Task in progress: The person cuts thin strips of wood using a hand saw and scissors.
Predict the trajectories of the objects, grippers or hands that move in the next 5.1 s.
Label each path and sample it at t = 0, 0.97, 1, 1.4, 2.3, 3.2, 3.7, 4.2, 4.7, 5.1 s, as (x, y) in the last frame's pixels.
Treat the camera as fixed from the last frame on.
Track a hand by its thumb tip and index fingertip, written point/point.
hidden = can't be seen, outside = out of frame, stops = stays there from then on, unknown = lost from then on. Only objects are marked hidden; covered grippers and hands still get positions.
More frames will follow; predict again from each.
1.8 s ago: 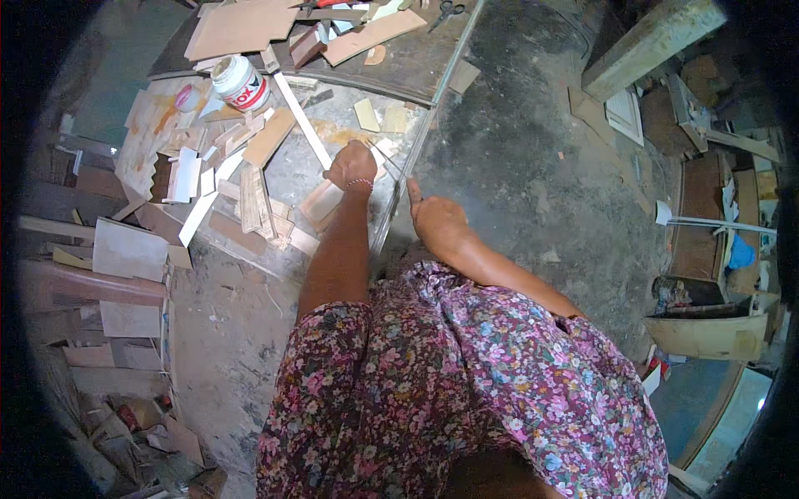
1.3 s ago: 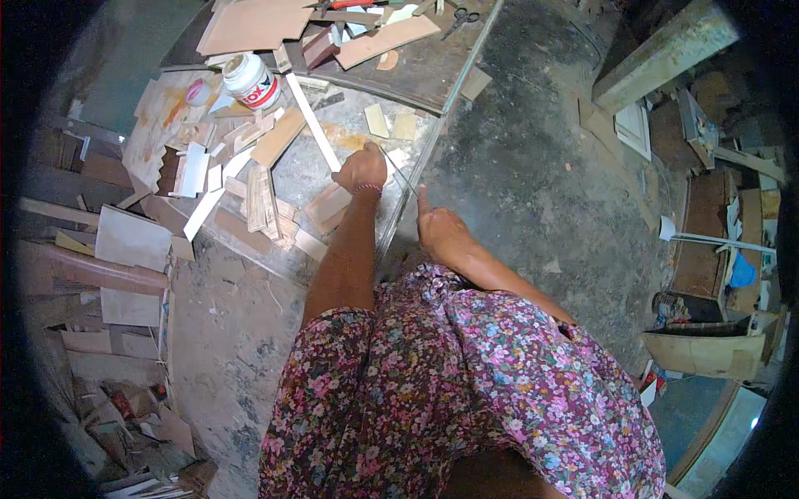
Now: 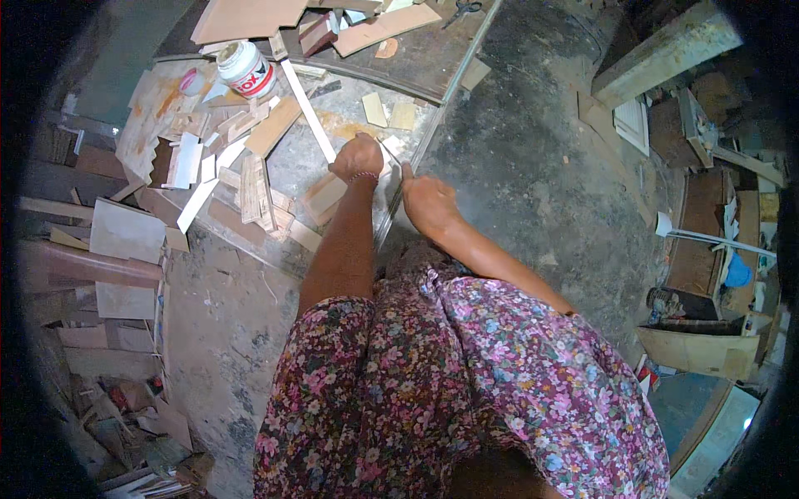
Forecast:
right hand: (412, 186)/(408, 166) (409, 185)/(409, 170) (409, 184)/(409, 167) (409, 180)/(408, 163) (409, 188)/(408, 174) (407, 185)/(405, 165) (409, 195)/(409, 180) (405, 180)/(405, 171) (400, 181)/(404, 163) (403, 175)/(412, 190)

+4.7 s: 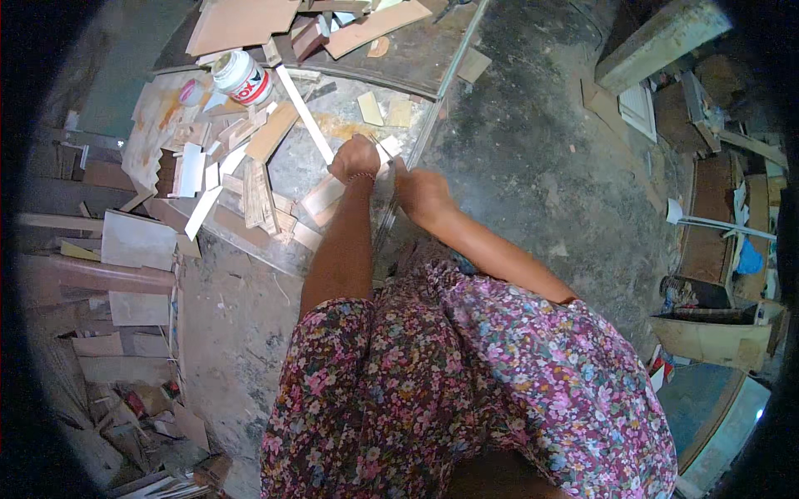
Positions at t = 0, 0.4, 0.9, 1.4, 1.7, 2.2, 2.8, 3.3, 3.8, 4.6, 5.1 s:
left hand: (365, 141)/(361, 149) (362, 134)/(365, 149) (369, 138)/(366, 149) (368, 131)/(370, 147) (366, 133)/(367, 148) (361, 134)/(362, 150) (365, 133)/(366, 149) (360, 136)/(364, 150) (362, 137)/(364, 146) (393, 168)/(367, 140) (391, 159)/(366, 137)
right hand: (401, 178)/(405, 160) (403, 172)/(413, 186) (401, 179)/(413, 185) (406, 171)/(412, 168) (412, 184)/(410, 165) (407, 181)/(411, 173) (404, 177)/(409, 163) (406, 182)/(403, 162) (418, 183)/(415, 166) (426, 187)/(418, 168) (432, 179)/(419, 158)

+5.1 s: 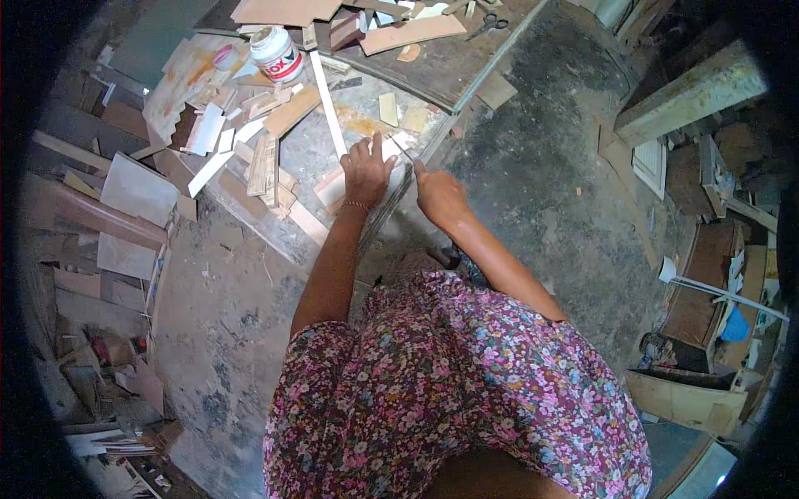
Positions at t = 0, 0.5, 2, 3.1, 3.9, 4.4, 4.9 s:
left hand: (396, 160)/(377, 134) (398, 174)/(371, 141) (377, 150)/(374, 157) (377, 148)/(376, 154) (379, 141)/(374, 153) (373, 136)/(371, 149) (375, 141)/(375, 153)

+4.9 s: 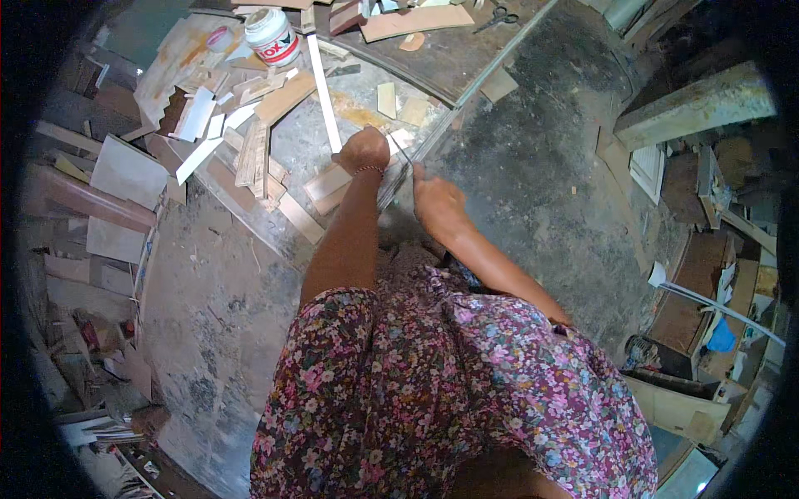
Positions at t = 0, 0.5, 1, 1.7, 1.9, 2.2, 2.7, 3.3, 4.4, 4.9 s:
thin hand saw blade: (402, 150) (398, 139) (397, 149) (403, 138) (394, 148) (411, 150) (402, 143) (396, 148) (387, 143) (400, 147)
right hand: (419, 180)/(421, 167) (408, 162)/(414, 168) (414, 172)/(415, 160) (410, 158)/(414, 166) (412, 174)/(415, 170) (419, 178)/(425, 184) (410, 167)/(413, 166) (409, 174)/(414, 159) (409, 170)/(408, 161) (414, 175)/(419, 171)

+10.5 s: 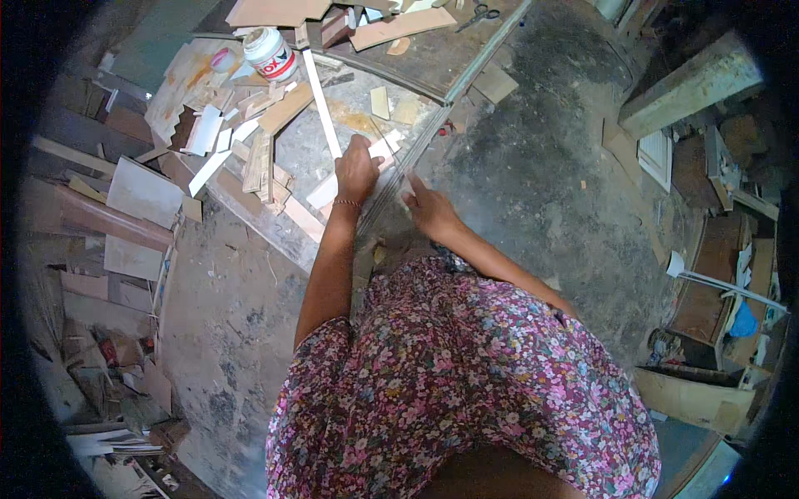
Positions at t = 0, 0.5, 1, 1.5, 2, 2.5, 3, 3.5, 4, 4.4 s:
thin hand saw blade: (388, 145) (401, 148) (383, 132) (379, 130) (377, 128) (387, 141) (385, 126) (380, 130) (380, 147) (387, 144)
left hand: (382, 158)/(368, 147) (389, 150)/(381, 144) (386, 149)/(381, 146) (375, 131)/(373, 147) (366, 128)/(358, 135) (371, 143)/(371, 148) (379, 140)/(376, 145) (376, 142)/(374, 147) (371, 145)/(368, 150) (370, 141)/(370, 148)
right hand: (409, 196)/(414, 173) (439, 217)/(430, 175) (418, 177)/(416, 159) (414, 185)/(410, 152) (414, 179)/(407, 142) (421, 193)/(411, 156) (415, 175)/(407, 140) (420, 181)/(409, 146) (420, 194)/(408, 161) (424, 199)/(413, 159)

